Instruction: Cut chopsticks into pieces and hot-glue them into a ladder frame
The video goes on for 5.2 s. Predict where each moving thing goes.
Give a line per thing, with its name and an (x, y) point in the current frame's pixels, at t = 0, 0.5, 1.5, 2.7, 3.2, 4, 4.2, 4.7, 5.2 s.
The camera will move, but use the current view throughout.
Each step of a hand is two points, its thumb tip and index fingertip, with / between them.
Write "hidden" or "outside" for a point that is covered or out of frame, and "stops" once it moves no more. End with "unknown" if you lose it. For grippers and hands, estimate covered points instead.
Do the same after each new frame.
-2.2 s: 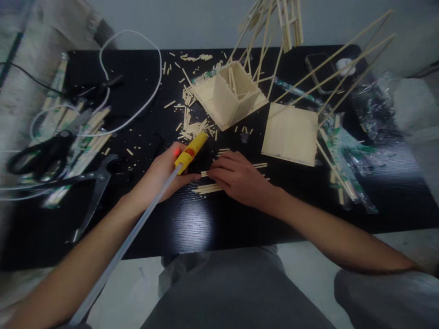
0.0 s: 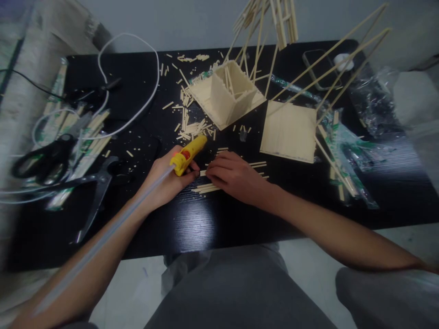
yellow hot glue gun: (189, 154) (194, 155) (160, 149) (154, 138) (153, 139) (148, 140) (152, 141) (154, 144) (144, 138)
single wooden chopstick: hidden hidden hidden hidden hidden (326, 167) (296, 188) (192, 195) (181, 191)
bunch of wooden chopsticks: (217, 187) (217, 187) (217, 187) (217, 187) (217, 187) (217, 187) (217, 187) (217, 187) (228, 185)
left hand: (199, 173)/(191, 162) (198, 172)/(192, 165) (152, 164)/(154, 152) (164, 147)/(160, 152) (162, 145)/(161, 148) (166, 144)/(153, 151) (168, 143)/(154, 153) (187, 158)/(168, 163) (177, 155)/(163, 156)
right hand: (207, 174)/(207, 179) (207, 175)/(205, 179) (207, 173)/(203, 173) (208, 173)/(206, 172) (211, 168)/(208, 164) (317, 160)/(325, 157) (290, 173)/(290, 171) (178, 188)/(195, 181) (208, 191)/(200, 187)

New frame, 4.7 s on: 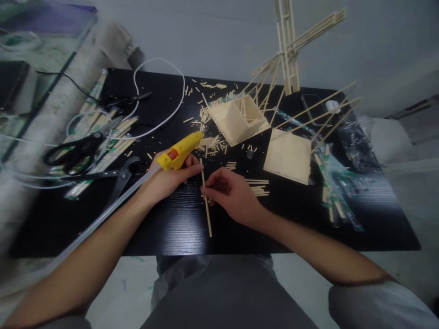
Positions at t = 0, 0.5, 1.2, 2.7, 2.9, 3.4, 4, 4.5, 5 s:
yellow hot glue gun: (180, 151) (171, 144) (192, 157) (203, 170) stops
single wooden chopstick: (206, 198) (194, 194) (203, 207) (209, 207) stops
bunch of wooden chopsticks: (255, 191) (235, 195) (270, 208) (287, 209) stops
pair of chopstick ladder rails: (252, 182) (252, 182) (252, 182) (241, 180) stops
left hand: (205, 166)/(188, 169) (195, 162)/(183, 162) (205, 174)/(197, 173) (207, 185)/(201, 179) stops
right hand: (198, 191)/(209, 186) (217, 197)/(210, 193) (253, 214)/(247, 205) (220, 181)/(213, 183) (220, 181)/(212, 185) (219, 181)/(213, 184) (220, 178)/(218, 179) (221, 177)/(216, 183) (218, 180)/(214, 183)

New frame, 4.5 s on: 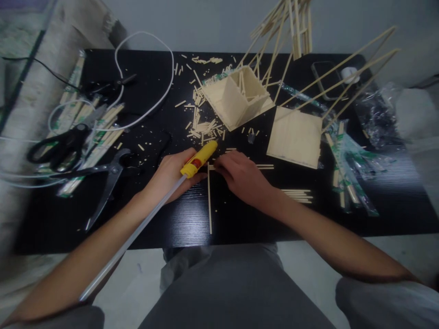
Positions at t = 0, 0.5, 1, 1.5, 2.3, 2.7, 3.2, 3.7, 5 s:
yellow hot glue gun: (199, 159) (198, 159) (199, 158) (182, 150) (179, 157) (180, 157) (181, 157) (181, 157) hidden
left hand: (205, 175)/(200, 167) (206, 175)/(200, 167) (207, 175)/(201, 166) (196, 158)/(186, 158) (191, 168)/(177, 171) unknown
right hand: (219, 166)/(215, 172) (216, 169)/(212, 173) (215, 170)/(211, 173) (217, 166)/(212, 163) stops

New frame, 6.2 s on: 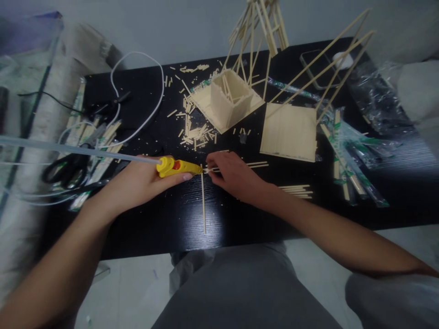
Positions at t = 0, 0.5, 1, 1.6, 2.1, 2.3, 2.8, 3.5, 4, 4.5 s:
yellow hot glue gun: (178, 167) (162, 148) (174, 152) (178, 154) (178, 155) (178, 155) (180, 156) (181, 156) stops
left hand: (187, 177)/(185, 175) (176, 154)/(173, 166) (202, 171)/(190, 162) (200, 169)/(193, 165) (201, 170)/(194, 166) stops

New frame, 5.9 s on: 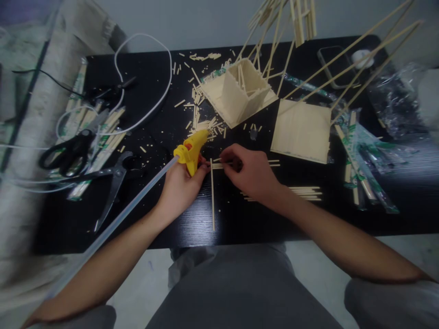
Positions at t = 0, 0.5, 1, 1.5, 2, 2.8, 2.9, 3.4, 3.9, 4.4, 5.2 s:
right hand: (225, 164)/(220, 161) (224, 167)/(218, 164) (222, 165)/(218, 166) (223, 167)/(218, 166) (222, 164)/(219, 168) (222, 164)/(219, 170) (222, 164)/(219, 169) (225, 166)/(221, 165) (228, 169)/(225, 175) (226, 169)/(223, 176) (222, 169)/(220, 172)

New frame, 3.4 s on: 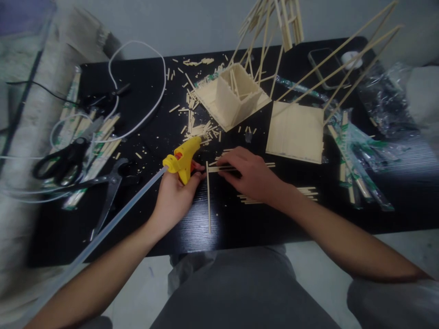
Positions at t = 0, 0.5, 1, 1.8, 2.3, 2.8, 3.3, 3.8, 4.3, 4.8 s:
right hand: (221, 170)/(217, 169) (224, 173)/(221, 178) (223, 173)/(220, 179) (218, 173)/(217, 176) stops

